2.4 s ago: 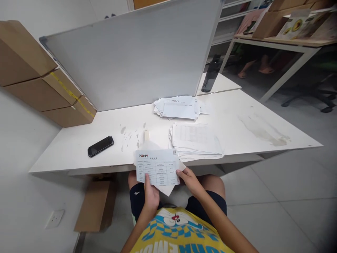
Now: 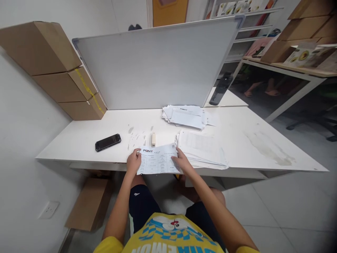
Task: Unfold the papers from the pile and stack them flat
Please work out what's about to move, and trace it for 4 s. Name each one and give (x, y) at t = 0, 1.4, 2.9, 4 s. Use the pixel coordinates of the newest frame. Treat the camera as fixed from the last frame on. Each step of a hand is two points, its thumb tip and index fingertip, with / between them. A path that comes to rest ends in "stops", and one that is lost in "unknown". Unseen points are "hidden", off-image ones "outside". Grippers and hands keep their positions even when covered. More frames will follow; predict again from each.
bundle of printed PONY forms: (157, 160) (152, 149) (204, 143) (195, 147)
left hand: (139, 154)/(141, 151) (140, 147)/(142, 147) (141, 147)/(142, 147) (189, 156)/(191, 151)
right hand: (172, 157)/(172, 147) (159, 150)/(152, 144) (190, 154)/(189, 148) (184, 123)/(184, 118)

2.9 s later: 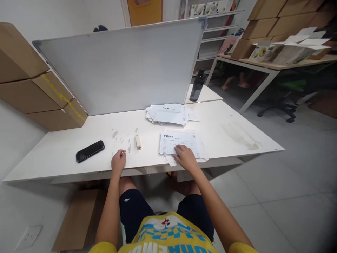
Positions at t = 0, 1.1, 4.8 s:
bundle of printed PONY forms: (177, 144) (169, 150) (169, 150)
bundle of pale blue PONY sheets: (170, 115) (168, 114) (147, 174)
left hand: (126, 153)/(127, 153) (173, 155)/(175, 151) (137, 184)/(137, 178)
right hand: (174, 153)/(173, 148) (167, 123)/(167, 118) unknown

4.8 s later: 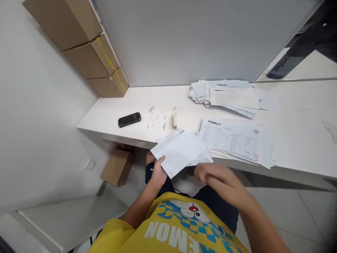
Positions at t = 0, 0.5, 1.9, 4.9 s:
bundle of pale blue PONY sheets: (179, 151) (182, 158) (191, 137) (242, 140)
left hand: (166, 156)/(165, 151) (166, 160)/(165, 154) (174, 129)/(171, 116) (183, 154)/(187, 146)

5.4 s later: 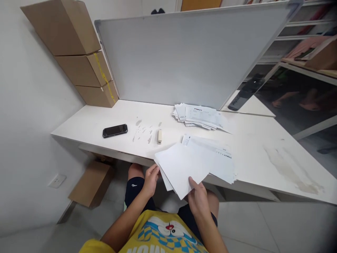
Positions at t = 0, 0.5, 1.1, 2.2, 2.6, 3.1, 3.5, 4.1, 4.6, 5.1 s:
bundle of white-backed PONY forms: (183, 167) (165, 167) (159, 163) (157, 149) (156, 148) (158, 156) (157, 152) (156, 151) (156, 148) (154, 148)
left hand: (159, 166)/(162, 164) (147, 168)/(148, 165) (146, 167)/(149, 167) (140, 141)/(141, 146) (142, 153)/(140, 152) (142, 154)/(136, 146) (142, 149)/(140, 140) (142, 146)/(145, 140) (141, 145)/(143, 137) (142, 141)/(144, 135)
right hand: (190, 176)/(191, 170) (192, 176)/(193, 170) (189, 158)/(192, 153) (176, 161)/(179, 149) (173, 153)/(171, 151) (177, 156)/(178, 146) (177, 151)/(174, 144) (172, 147)/(169, 141) (173, 145)/(170, 140) (169, 149)/(168, 142)

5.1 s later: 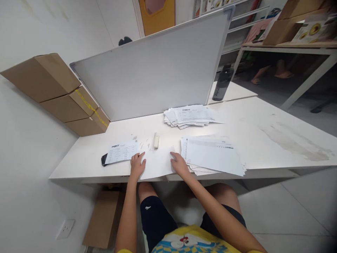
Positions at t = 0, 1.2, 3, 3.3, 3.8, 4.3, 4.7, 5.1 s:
bundle of white-backed PONY forms: (157, 162) (157, 176) (139, 158) (160, 176) (161, 165) (161, 164) (163, 174) (162, 161)
left hand: (144, 159)/(144, 152) (145, 181)/(142, 173) (141, 167)/(135, 163) (167, 201)/(152, 181) (137, 176)/(132, 167) (142, 164)/(141, 161) (138, 163)/(135, 160) (144, 156)/(144, 150)
right hand: (173, 159)/(169, 152) (162, 182)/(156, 171) unknown

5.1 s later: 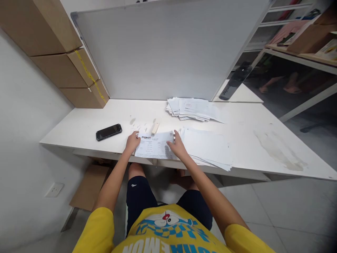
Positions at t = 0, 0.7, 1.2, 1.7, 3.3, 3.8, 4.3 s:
bundle of white-backed PONY forms: (155, 145) (153, 145) (150, 152) (187, 148) (200, 147) stops
folded forms with red stamp: hidden hidden hidden hidden (214, 115) (153, 154) (148, 154)
left hand: (139, 138)/(140, 133) (140, 136)/(142, 135) (136, 149)/(135, 147) (159, 136)/(159, 130) unknown
right hand: (168, 141)/(172, 130) (159, 138)/(153, 135) (156, 151)/(152, 144) (206, 163)/(198, 152) (221, 114)/(219, 111) (165, 160)/(155, 152) (152, 169)/(150, 160)

